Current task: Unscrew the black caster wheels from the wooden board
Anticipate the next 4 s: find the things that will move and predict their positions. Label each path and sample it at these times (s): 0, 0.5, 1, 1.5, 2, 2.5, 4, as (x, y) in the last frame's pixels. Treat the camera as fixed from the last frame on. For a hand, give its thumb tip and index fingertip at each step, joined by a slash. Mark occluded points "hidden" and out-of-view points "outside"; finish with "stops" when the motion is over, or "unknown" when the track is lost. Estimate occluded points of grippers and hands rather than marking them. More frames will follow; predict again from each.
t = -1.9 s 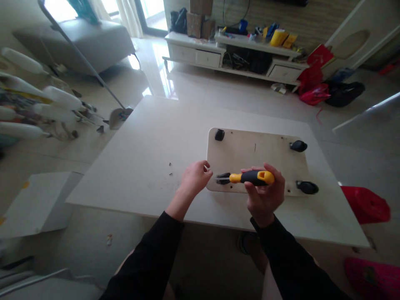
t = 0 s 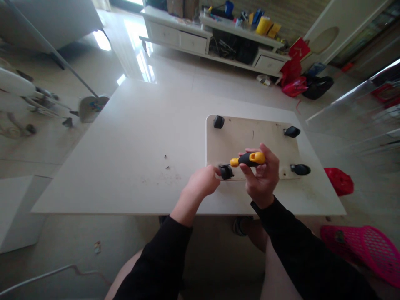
yellow and black screwdriver: (243, 159) (242, 157) (238, 159) (238, 163) (237, 166) (238, 164) (257, 158)
left hand: (215, 181)/(222, 177) (215, 184)/(221, 180) (226, 165)/(232, 163) (228, 166)/(229, 168) (224, 167)/(227, 168) (225, 166)/(227, 167) (216, 161)/(220, 159)
right hand: (237, 166)/(261, 146) (245, 166)/(259, 146) (243, 168)/(254, 152) (235, 169)/(246, 153) (234, 172)/(244, 155) (234, 170)/(245, 153) (245, 162)/(268, 149)

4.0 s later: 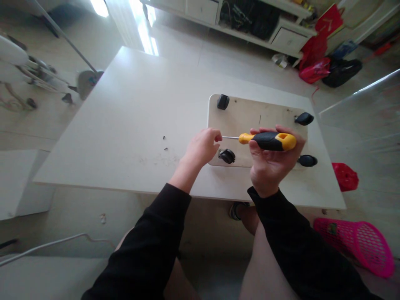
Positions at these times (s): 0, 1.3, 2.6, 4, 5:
yellow and black screwdriver: (261, 140) (287, 142) (280, 144) (279, 142) (269, 143)
small metal screw: hidden hidden (220, 149) hidden (165, 143)
left hand: (216, 145)/(221, 143) (215, 149)/(218, 152) (216, 150)/(219, 152) (175, 138)/(175, 139) (208, 152)/(211, 147)
right hand: (246, 144)/(274, 129) (271, 144)/(301, 132) (265, 146)/(292, 134) (265, 143)/(289, 132) (256, 145)/(279, 131)

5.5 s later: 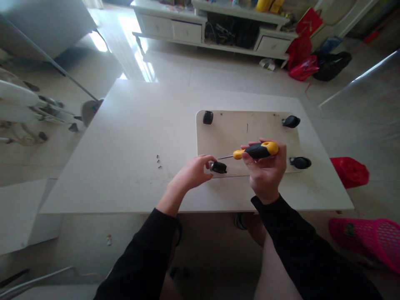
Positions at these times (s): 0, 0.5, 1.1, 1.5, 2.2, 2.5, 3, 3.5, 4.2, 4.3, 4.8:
yellow and black screwdriver: (251, 152) (249, 153) (245, 154) (245, 153) (246, 153) (243, 154) (237, 152) (231, 153) stops
left hand: (210, 175)/(217, 165) (211, 171)/(212, 167) (207, 171)/(212, 165) (209, 169)/(211, 166) (212, 171)/(214, 163) (202, 170)/(209, 163) (216, 160)/(224, 156) (226, 160)/(225, 162) (225, 158)/(228, 160) stops
right hand: (239, 155)/(259, 142) (236, 156)/(256, 142) (233, 158)/(252, 143) (232, 157)/(251, 142) (236, 157)/(252, 142) (234, 160)/(251, 144) (233, 162)/(247, 135) (224, 165)/(240, 140) (221, 162)/(239, 140) (220, 162)/(238, 141) (216, 159)/(230, 138)

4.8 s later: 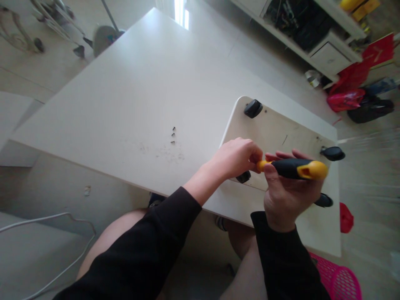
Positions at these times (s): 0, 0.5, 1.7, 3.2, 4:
yellow and black screwdriver: (284, 168) (281, 163) (313, 175) (314, 166) (299, 163)
left hand: (257, 165)/(257, 167) (255, 167)/(254, 165) (231, 157)/(241, 156) (234, 166)/(237, 169) (234, 168)/(237, 170)
right hand: (259, 167)/(296, 152) (260, 167)/(299, 160) (292, 167)/(344, 166) (303, 161)/(324, 157) (284, 160)/(307, 161)

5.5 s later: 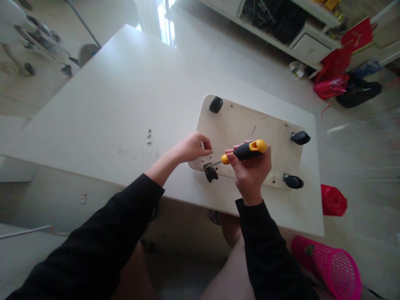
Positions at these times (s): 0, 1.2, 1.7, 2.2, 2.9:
yellow and black screwdriver: (239, 153) (235, 161) (270, 175) (223, 182) (218, 186)
black caster wheel: (211, 173) (209, 180) (126, 144) (110, 153) (63, 179)
left hand: (211, 152)/(210, 153) (209, 184)/(203, 174) (145, 146)/(138, 146) unknown
right hand: (225, 154)/(245, 145) (220, 163)/(238, 154) (264, 173)/(276, 165) (224, 188)/(222, 181) (217, 191)/(213, 182)

